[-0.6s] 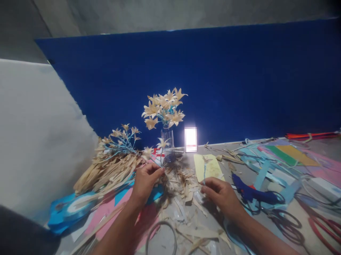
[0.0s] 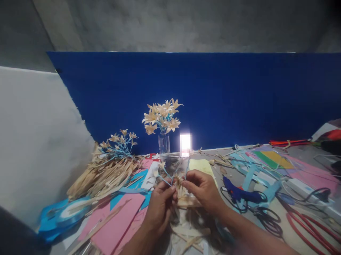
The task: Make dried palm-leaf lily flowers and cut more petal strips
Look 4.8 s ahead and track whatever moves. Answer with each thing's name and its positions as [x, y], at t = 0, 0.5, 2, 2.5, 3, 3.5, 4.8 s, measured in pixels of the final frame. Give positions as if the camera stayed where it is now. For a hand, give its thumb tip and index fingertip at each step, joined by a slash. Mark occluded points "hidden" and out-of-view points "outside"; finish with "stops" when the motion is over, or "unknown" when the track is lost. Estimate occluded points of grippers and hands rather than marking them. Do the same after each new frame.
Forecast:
palm-leaf lily sprig with branched blue stem: [168, 178] [170, 183] [173, 189] [170, 185] [171, 184] [173, 188] [178, 211]
small palm-leaf lily with blue stem: [180, 171] [177, 172] [183, 179] [184, 179] [184, 180] [193, 183] [194, 187]
left hand: [179, 186]/[175, 181] [180, 188]/[178, 188] [182, 192]/[178, 195] [179, 189]/[174, 189] [180, 188]/[174, 189] [183, 193]/[179, 194] [187, 206]/[184, 210]
right hand: [183, 181]/[185, 183] [179, 188]/[180, 192] [180, 190]/[183, 192] [178, 199]/[178, 198] [178, 201]/[179, 200] [182, 194]/[182, 191] [185, 200]/[189, 197]

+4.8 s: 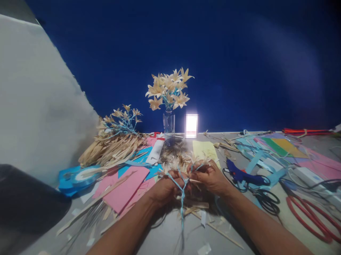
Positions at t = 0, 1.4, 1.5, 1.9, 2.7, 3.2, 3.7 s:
palm-leaf lily sprig with branched blue stem: [180, 186] [164, 197] [167, 195] [172, 178] [174, 196] [176, 188] [175, 185]
small palm-leaf lily with blue stem: [198, 166] [191, 185] [195, 180] [197, 175] [198, 178] [195, 171] [196, 176]
left hand: [189, 183]/[186, 186] [172, 179]/[181, 171] [174, 181]/[176, 177] [169, 181]/[173, 186] [186, 198]/[180, 203] [184, 191]/[184, 196] [186, 190]/[181, 193]
right hand: [188, 178]/[192, 175] [178, 191]/[179, 198] [179, 187]/[180, 192] [184, 180]/[183, 184] [184, 185]/[189, 193] [183, 177]/[187, 181] [188, 191]/[182, 181]

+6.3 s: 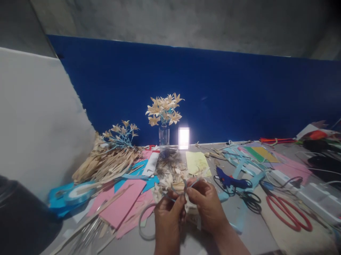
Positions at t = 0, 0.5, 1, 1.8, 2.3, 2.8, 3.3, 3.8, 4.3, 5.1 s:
palm-leaf lily sprig with branched blue stem: [176, 194] [177, 195] [179, 192] [187, 199] [187, 216] [183, 204] [190, 219] [184, 200] [190, 213] [185, 199]
small palm-leaf lily with blue stem: [196, 181] [197, 180] [198, 184] [198, 175] [196, 181] [203, 185] [200, 181] [201, 179] [202, 182] [200, 203]
left hand: [184, 194]/[179, 198] [189, 201]/[187, 201] [192, 204]/[189, 208] [193, 213]/[194, 212] [191, 225]/[193, 228] [185, 212]/[183, 219] [195, 228]/[195, 229] [191, 215]/[192, 225] [196, 227]/[194, 223] [185, 217]/[188, 220]
right hand: [187, 190]/[187, 187] [190, 195]/[190, 190] [189, 198]/[193, 202] [193, 207]/[195, 208] [191, 208]/[188, 210] [188, 200]/[196, 210] [191, 209]/[194, 212] [187, 198]/[195, 209] [190, 206]/[195, 211] [193, 204]/[192, 213]

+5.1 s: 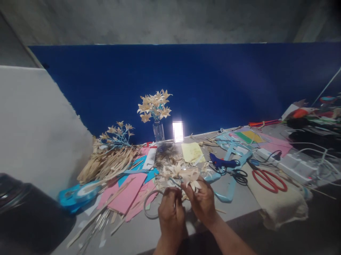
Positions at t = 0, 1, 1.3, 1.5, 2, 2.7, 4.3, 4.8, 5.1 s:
palm-leaf lily sprig with branched blue stem: [179, 181] [168, 171] [169, 170] [171, 169] [170, 157] [170, 166] [174, 167] [170, 166] [169, 165]
right hand: [186, 183]/[185, 190] [177, 192]/[180, 202] [175, 191]/[178, 202] [175, 190]/[177, 201] [178, 165]/[175, 169] [178, 171]/[176, 173] [176, 167]/[176, 173] [177, 173]/[174, 179] [178, 174]/[177, 180]

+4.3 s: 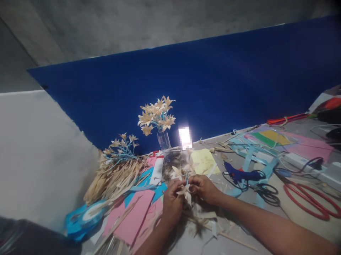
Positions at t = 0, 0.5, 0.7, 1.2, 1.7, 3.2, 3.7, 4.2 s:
palm-leaf lily sprig with branched blue stem: [184, 184] [179, 183] [179, 181] [179, 178] [178, 174] [176, 178] [175, 172] [176, 170]
left hand: [187, 188]/[187, 183] [187, 189]/[184, 184] [184, 189]/[182, 188] [187, 184]/[187, 184] [181, 186]/[181, 185] [185, 185]/[186, 189] [184, 184]/[182, 187] [184, 183]/[182, 189]
right hand: [187, 186]/[188, 191] [188, 192]/[186, 198] [190, 193]/[190, 200] [190, 191]/[188, 196] [188, 193]/[188, 198] [187, 193]/[185, 196] [190, 203]/[185, 204] [190, 203]/[192, 206]

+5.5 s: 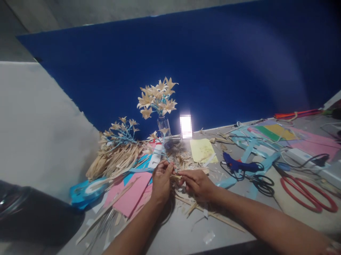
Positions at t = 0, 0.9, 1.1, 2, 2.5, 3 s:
right hand: [181, 178]/[177, 180] [183, 177]/[182, 176] [180, 180]/[183, 185] [182, 179]/[183, 180] [183, 178]/[187, 189] [182, 176]/[183, 176]

